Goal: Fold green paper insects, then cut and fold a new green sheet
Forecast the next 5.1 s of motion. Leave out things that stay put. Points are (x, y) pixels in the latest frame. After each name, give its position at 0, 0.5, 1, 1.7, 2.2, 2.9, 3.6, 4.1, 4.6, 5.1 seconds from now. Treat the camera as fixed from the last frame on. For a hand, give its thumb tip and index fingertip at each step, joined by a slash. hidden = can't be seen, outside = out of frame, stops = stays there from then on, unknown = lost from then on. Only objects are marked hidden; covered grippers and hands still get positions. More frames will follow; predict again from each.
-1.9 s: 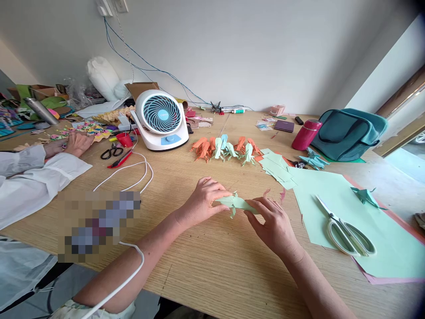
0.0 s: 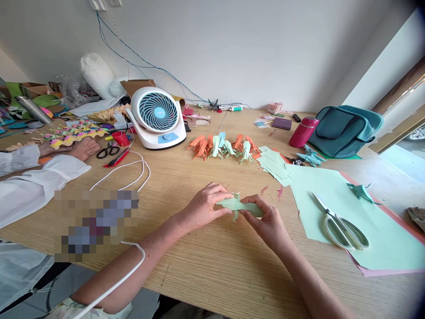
left hand: (231, 210)/(236, 198) (230, 210)/(235, 198) (234, 209)/(238, 197) (234, 210)/(237, 197) (233, 210)/(235, 198) (236, 204)/(234, 209) (234, 202)/(234, 211) (231, 214)/(234, 195) (230, 207)/(232, 198) (232, 209)/(236, 201)
right hand: (241, 209)/(242, 205) (242, 208)/(242, 203) (241, 208)/(243, 203) (242, 209)/(241, 203) (242, 209)/(242, 205) (242, 212)/(239, 205) (241, 213)/(235, 201) (253, 204)/(248, 197) (250, 207)/(245, 202) (249, 208)/(244, 202)

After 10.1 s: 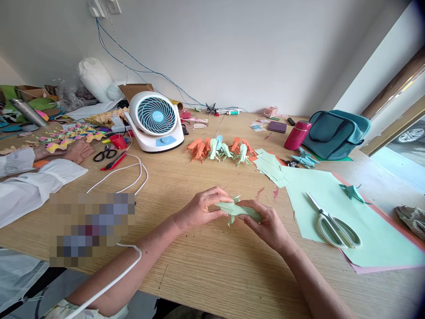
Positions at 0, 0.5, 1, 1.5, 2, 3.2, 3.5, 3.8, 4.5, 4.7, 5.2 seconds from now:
left hand: (229, 214)/(236, 202) (228, 213)/(236, 202) (231, 213)/(235, 204) (231, 213)/(236, 204) (231, 213)/(237, 204) (233, 216)/(238, 207) (232, 218)/(239, 210) (226, 220)/(240, 216) (232, 221)/(242, 211) (232, 222)/(241, 212) (233, 217)/(237, 205)
right hand: (240, 216)/(237, 207) (240, 213)/(236, 204) (241, 212)/(237, 205) (241, 212)/(240, 206) (243, 213)/(239, 205) (243, 214)/(241, 207) (246, 217)/(245, 210) (248, 222)/(244, 217) (249, 221)/(245, 213) (247, 221)/(244, 214) (245, 219)/(244, 211)

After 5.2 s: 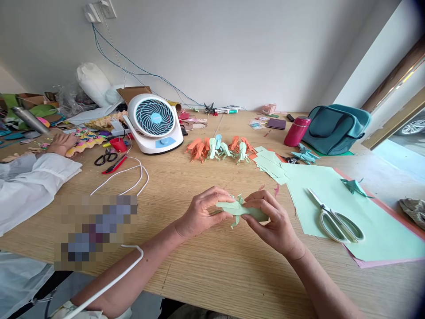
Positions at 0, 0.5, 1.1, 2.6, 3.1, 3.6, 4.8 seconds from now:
left hand: (233, 215)/(236, 203) (235, 215)/(237, 203) (232, 209)/(235, 198) (236, 220)/(239, 203) (239, 226)/(241, 195) (234, 220)/(234, 207) (232, 207)/(233, 203)
right hand: (246, 217)/(244, 208) (245, 215)/(242, 208) (244, 209)/(244, 196) (239, 218)/(238, 211) (241, 218)/(241, 212) (242, 217)/(241, 206) (244, 205)/(243, 199)

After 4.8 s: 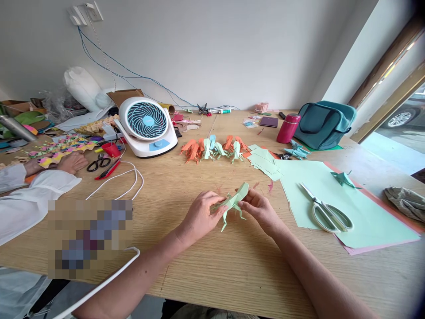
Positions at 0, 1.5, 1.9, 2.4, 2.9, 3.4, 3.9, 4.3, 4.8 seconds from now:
light green paper insect: (234, 200) (240, 214) (236, 213) (235, 211) (239, 211) (239, 209) (240, 215) (241, 216) (241, 212)
left hand: (227, 205)/(229, 201) (232, 219)/(231, 220) (230, 217)/(227, 220) (233, 199)/(233, 197) (238, 204)/(238, 204) (238, 202)/(238, 204) (234, 213)/(244, 202) (235, 211)/(240, 209) (237, 212)/(248, 191)
right hand: (238, 202)/(237, 196) (257, 214)/(252, 211) (240, 207)/(238, 205) (243, 217)/(245, 206) (238, 222)/(242, 200) (239, 220)/(238, 206) (240, 222)/(237, 209) (240, 222)/(235, 209) (242, 221)/(238, 206)

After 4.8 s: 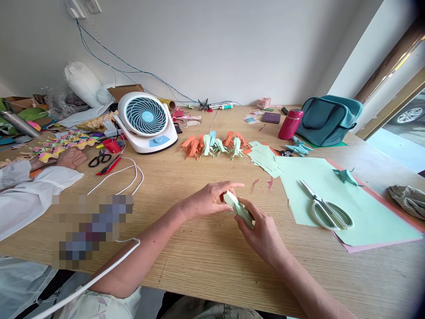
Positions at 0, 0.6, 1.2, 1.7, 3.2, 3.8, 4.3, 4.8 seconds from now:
light green paper insect: (238, 208) (240, 202) (243, 207) (243, 199) (218, 148) stops
left hand: (234, 208)/(246, 188) (234, 199)/(236, 185) (239, 230)/(234, 222) (231, 216)/(233, 218) (212, 160)/(211, 158) (210, 163)/(211, 162) (205, 162)/(207, 159) (217, 158)/(209, 157)
right hand: (239, 217)/(236, 202) (240, 214)/(242, 197) (256, 208)/(248, 199) (260, 201)/(255, 196) (253, 204)/(247, 199) (251, 206)/(244, 200) (251, 206)/(244, 201) (248, 207)/(241, 202)

